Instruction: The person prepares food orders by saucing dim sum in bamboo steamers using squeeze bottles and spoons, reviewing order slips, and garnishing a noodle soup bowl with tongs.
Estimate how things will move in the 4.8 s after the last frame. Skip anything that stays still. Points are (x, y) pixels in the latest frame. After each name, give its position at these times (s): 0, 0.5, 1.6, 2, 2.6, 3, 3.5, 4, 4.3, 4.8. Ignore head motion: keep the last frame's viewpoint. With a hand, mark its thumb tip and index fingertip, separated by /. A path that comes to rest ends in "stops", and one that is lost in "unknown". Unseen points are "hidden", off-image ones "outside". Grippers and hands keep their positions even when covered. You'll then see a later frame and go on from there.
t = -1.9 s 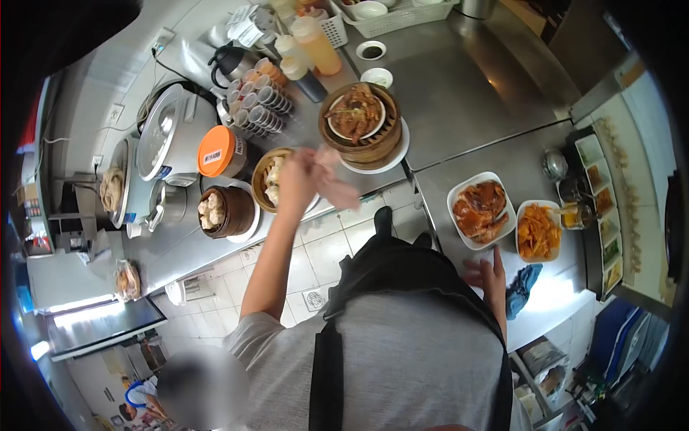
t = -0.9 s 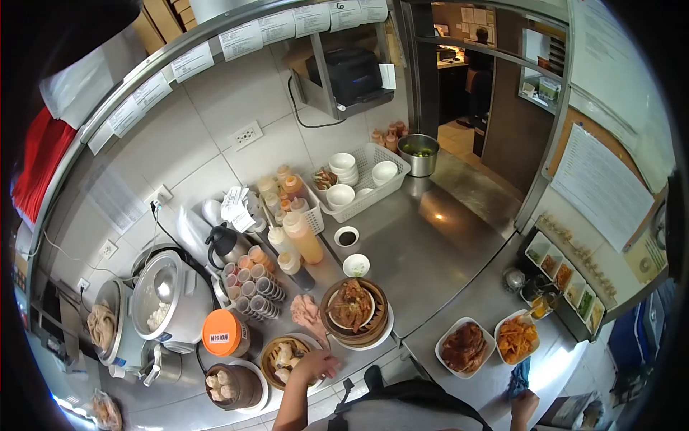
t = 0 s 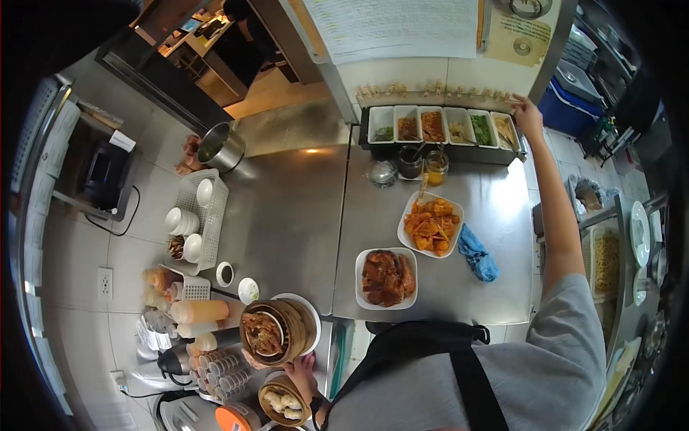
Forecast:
stacked bamboo steamers of chicken feet on a plate: (276, 330) (281, 305) (273, 229) (263, 169) (262, 153) stops
light bamboo steamer of dumplings on a plate: (284, 401) (284, 401) (284, 401) (284, 401) (284, 401) (284, 401) (292, 396) (274, 318) (291, 187) (322, 147)
left hand: (296, 354)/(285, 352) (298, 335)/(290, 332) (289, 261)/(279, 263) (272, 196)/(264, 201) (311, 271)/(308, 267) (332, 406)/(330, 402) (290, 425)/(289, 418) (264, 360)/(256, 353) (269, 307)/(263, 304) (111, 195)/(103, 182)
right hand: (512, 102)/(514, 94) (522, 84)/(521, 80) (337, 202)/(340, 187) (416, 216)/(419, 200) (357, 243)/(361, 249) (300, 364)/(302, 367) (309, 375)/(303, 365) (304, 294)/(298, 284) (322, 184)/(323, 174) (343, 155)/(349, 149)

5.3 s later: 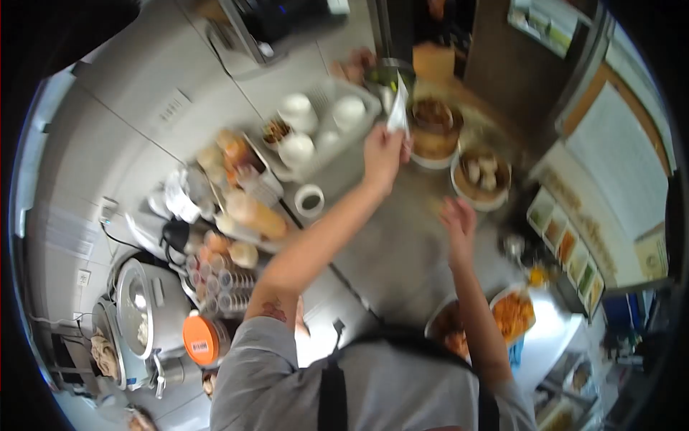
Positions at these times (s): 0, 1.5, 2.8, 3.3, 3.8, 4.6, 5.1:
printed order slip: (399, 108) (395, 248) (397, 246) (287, 188) (174, 187) hidden hidden
left hand: (401, 128)/(397, 138) (389, 266)/(387, 241) (386, 269)/(385, 240) (289, 204)/(287, 182) (159, 182)/(157, 185) (178, 168)/(172, 167) (409, 268)/(413, 258)
right hand: (450, 214)/(458, 201) (407, 253)/(407, 251) (405, 249)/(414, 242) (379, 252)/(383, 238) (398, 262)/(402, 250) (375, 328)/(371, 322) (493, 368)/(491, 363)

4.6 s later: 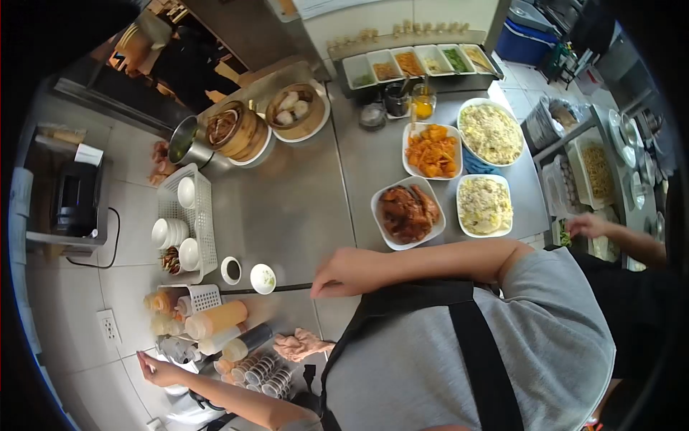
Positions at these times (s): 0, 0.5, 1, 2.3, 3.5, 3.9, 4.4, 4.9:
dark steamer with four siu mai: outside outside outside outside (328, 386) stops
dark steamer with three dumplings on a plate: (352, 422) (352, 422) (352, 422) (358, 421) (340, 367) stops
pale squeeze bottle: (217, 340) (217, 340) (217, 340) (217, 340) (217, 340) (212, 340) (188, 412) (292, 373)
left hand: (141, 351)/(141, 355) (304, 229)/(300, 221) (361, 259)/(348, 247) outside (272, 413)/(259, 416) (218, 335)/(201, 342) (200, 404)/(162, 407) outside
right hand: (324, 295)/(318, 294) (449, 204)/(446, 202) (498, 146)/(493, 144) (384, 389)/(381, 389) (298, 344)/(291, 346) (302, 325)/(285, 324) (232, 398)/(186, 385) (303, 362)/(281, 389)

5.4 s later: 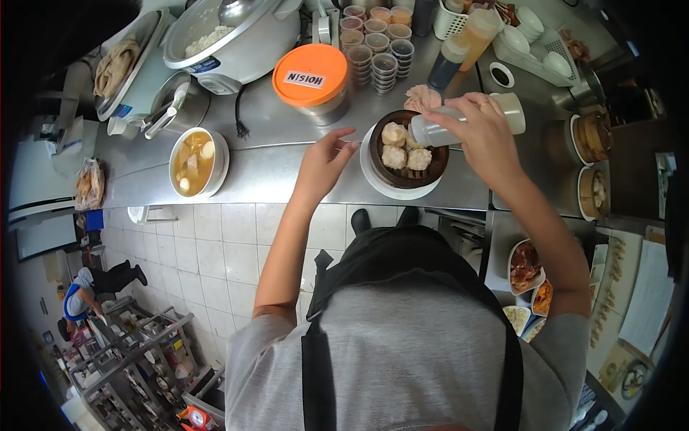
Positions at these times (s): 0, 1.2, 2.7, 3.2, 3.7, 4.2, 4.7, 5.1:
pink cloth: (422, 99) (422, 99) (422, 99) (425, 107) (431, 116) (465, 141) (444, 130) (455, 152)
dark steamer with four siu mai: (407, 148) (310, 149) (316, 155) stops
dark steamer with three dumplings on a plate: (403, 183) (403, 183) (403, 183) (403, 183) (403, 183) (403, 183) (402, 154) (405, 155)
pale squeeze bottle: (465, 121) (482, 143) (473, 66) stops
left hand: (356, 146)/(352, 132) (278, 160)/(276, 156) (274, 175)/(264, 165) (336, 140)/(338, 117) (384, 157)/(388, 135) (372, 150)/(387, 130) (391, 120)/(401, 112) (389, 121)/(390, 120)
right hand: (467, 131)/(433, 113) (489, 156)/(465, 129) (461, 73)/(489, 63) (435, 125)/(438, 117) (450, 123)/(456, 122) (489, 149)/(495, 141) (457, 139)/(455, 125) (455, 173)/(449, 156)

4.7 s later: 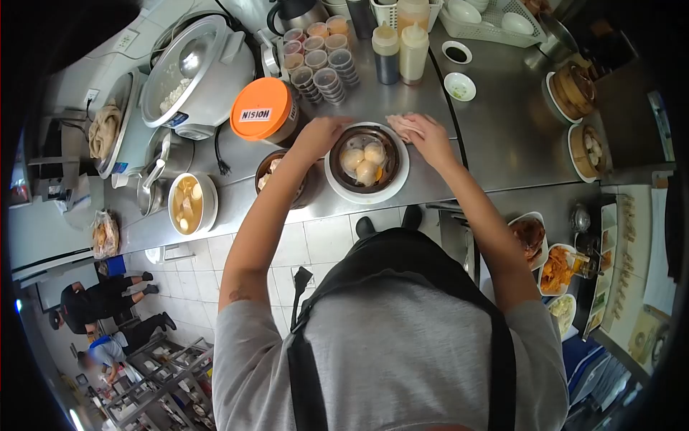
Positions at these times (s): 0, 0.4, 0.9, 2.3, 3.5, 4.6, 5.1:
pink cloth: (403, 126) (417, 144) (376, 208) (442, 169) (428, 193) (459, 170) (444, 168)
dark steamer with four siu mai: (276, 177) (276, 177) (276, 177) (276, 177) (276, 177) (383, 144) (387, 144)
dark steamer with three dumplings on a plate: (365, 159) (374, 159) (385, 151) (375, 158) (385, 169) stops
left hand: (341, 131)/(350, 120) (348, 130)/(351, 129) (348, 138)/(348, 141) (345, 149)/(337, 139) (250, 194)/(249, 189) (357, 150)/(343, 134) (336, 171)/(333, 157)
right hand: (412, 132)/(406, 119) (417, 166)/(408, 151) (357, 225)/(359, 212) (454, 164)/(451, 152) (430, 201)/(429, 186) (468, 170)/(472, 154) (440, 174)/(450, 160)

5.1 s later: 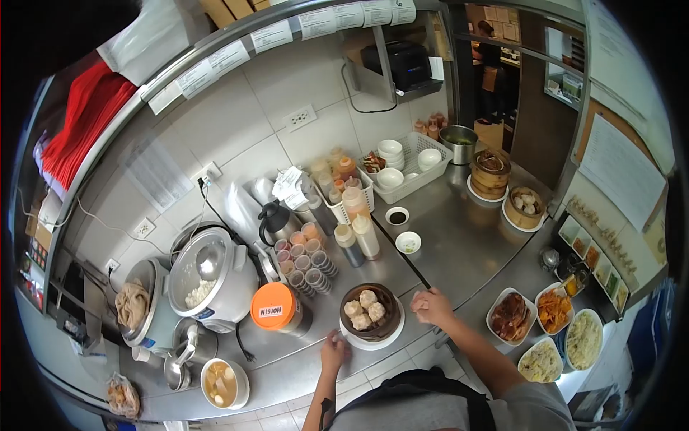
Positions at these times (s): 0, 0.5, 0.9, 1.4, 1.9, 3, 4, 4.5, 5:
pink cloth: (421, 306) (371, 364) (318, 355) (318, 355) (318, 355) (318, 355) hidden hidden hidden
dark steamer with four siu mai: (367, 309) (367, 309) (367, 309) (370, 306) (425, 280) (455, 246) (454, 215) stops
dark steamer with three dumplings on a plate: (375, 328) (375, 328) (375, 328) (391, 316) (446, 287) (459, 262) (456, 236) stops
printed order slip marked 6: (403, 11) (403, 11) hidden hidden hidden hidden (462, 109) (453, 269) (468, 273)
wooden clothespin: hidden hidden hidden hidden hidden (493, 238) (481, 219) stops
left hand: (341, 340)/(336, 332) (355, 341)/(349, 334) (301, 349)/(297, 338) (359, 335)/(348, 322) (406, 303)/(395, 291) (439, 269)/(426, 254) (456, 126)/(453, 123) (429, 284)/(433, 266) (442, 289)/(448, 272)
right hand: (418, 311)/(420, 298) (369, 363)/(366, 352) (351, 367)/(346, 345) (537, 258)/(533, 264) (598, 217)/(600, 212) (488, 236)/(485, 241) (491, 216)/(488, 214) (458, 288)/(467, 264) (468, 293)/(470, 283)

